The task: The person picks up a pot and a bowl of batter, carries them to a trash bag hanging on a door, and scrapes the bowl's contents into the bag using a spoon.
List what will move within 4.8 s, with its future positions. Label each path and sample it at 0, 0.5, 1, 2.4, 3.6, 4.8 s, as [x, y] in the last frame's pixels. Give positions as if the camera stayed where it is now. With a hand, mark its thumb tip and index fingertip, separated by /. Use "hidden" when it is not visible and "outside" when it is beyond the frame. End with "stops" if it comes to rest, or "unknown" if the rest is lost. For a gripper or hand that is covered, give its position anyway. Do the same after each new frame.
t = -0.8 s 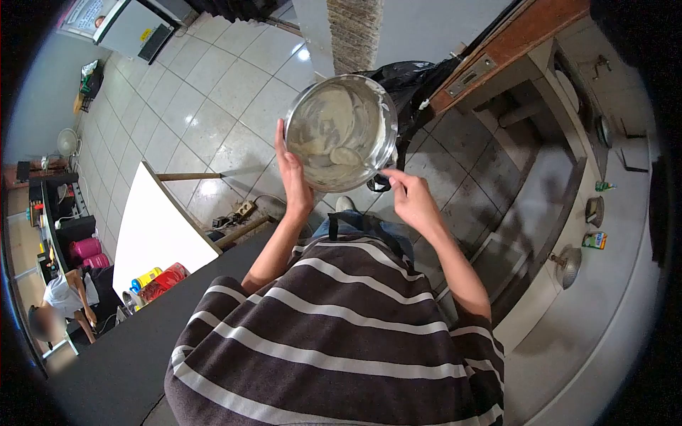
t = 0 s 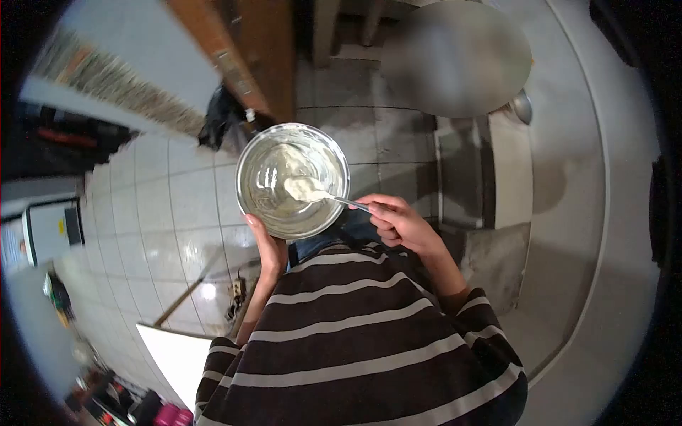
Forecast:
steel mixing bowl: [293, 180] [497, 173] [527, 195] [525, 202] stops
metal spoon: [330, 197] [532, 216] [537, 222] [431, 148] [294, 160] [250, 142]
black plastic trash bag: [229, 122] [229, 122] [229, 122] [229, 122] [248, 124] [246, 123]
left hand: [245, 218]/[257, 200] [483, 158]/[475, 158] [529, 180]/[516, 174] [319, 196]/[319, 200] [262, 138]/[251, 136] [238, 135]/[242, 137]
right hand: [373, 207]/[356, 208] [533, 240]/[528, 228] [534, 235]/[532, 227] [446, 170]/[438, 161] [306, 180]/[304, 172] [254, 145]/[260, 143]

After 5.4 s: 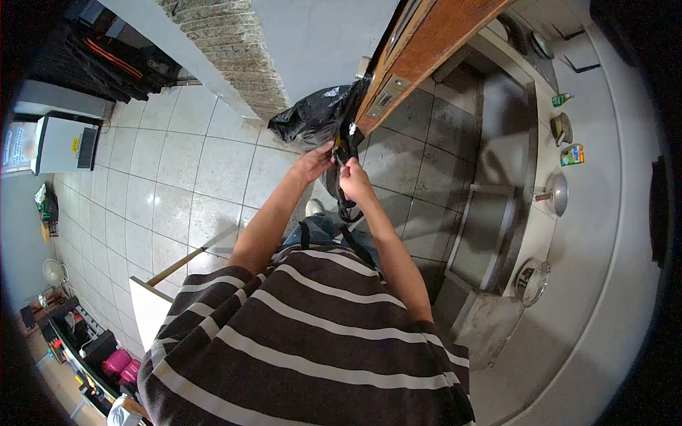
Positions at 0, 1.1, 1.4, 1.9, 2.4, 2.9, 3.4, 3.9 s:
metal spoon: [340, 159] [341, 154] [345, 153] [362, 161] [422, 204] [529, 310] [523, 303] [530, 307]
black plastic trash bag: [328, 128] [329, 131] [329, 130] [329, 129] [331, 146] stops
left hand: [330, 141]/[335, 146] [332, 138]/[329, 144] [330, 133]/[322, 142] [319, 142]/[320, 148] [309, 190]/[306, 192] [491, 247]/[482, 246] [537, 274]/[537, 261] [534, 275]/[538, 264]
right hand: [344, 166]/[347, 169] [353, 164]/[353, 170] [357, 164]/[358, 170] [371, 191]/[376, 180] [438, 232]/[433, 242] [521, 320]/[515, 318] [522, 311]/[515, 311] [526, 317]/[519, 318]

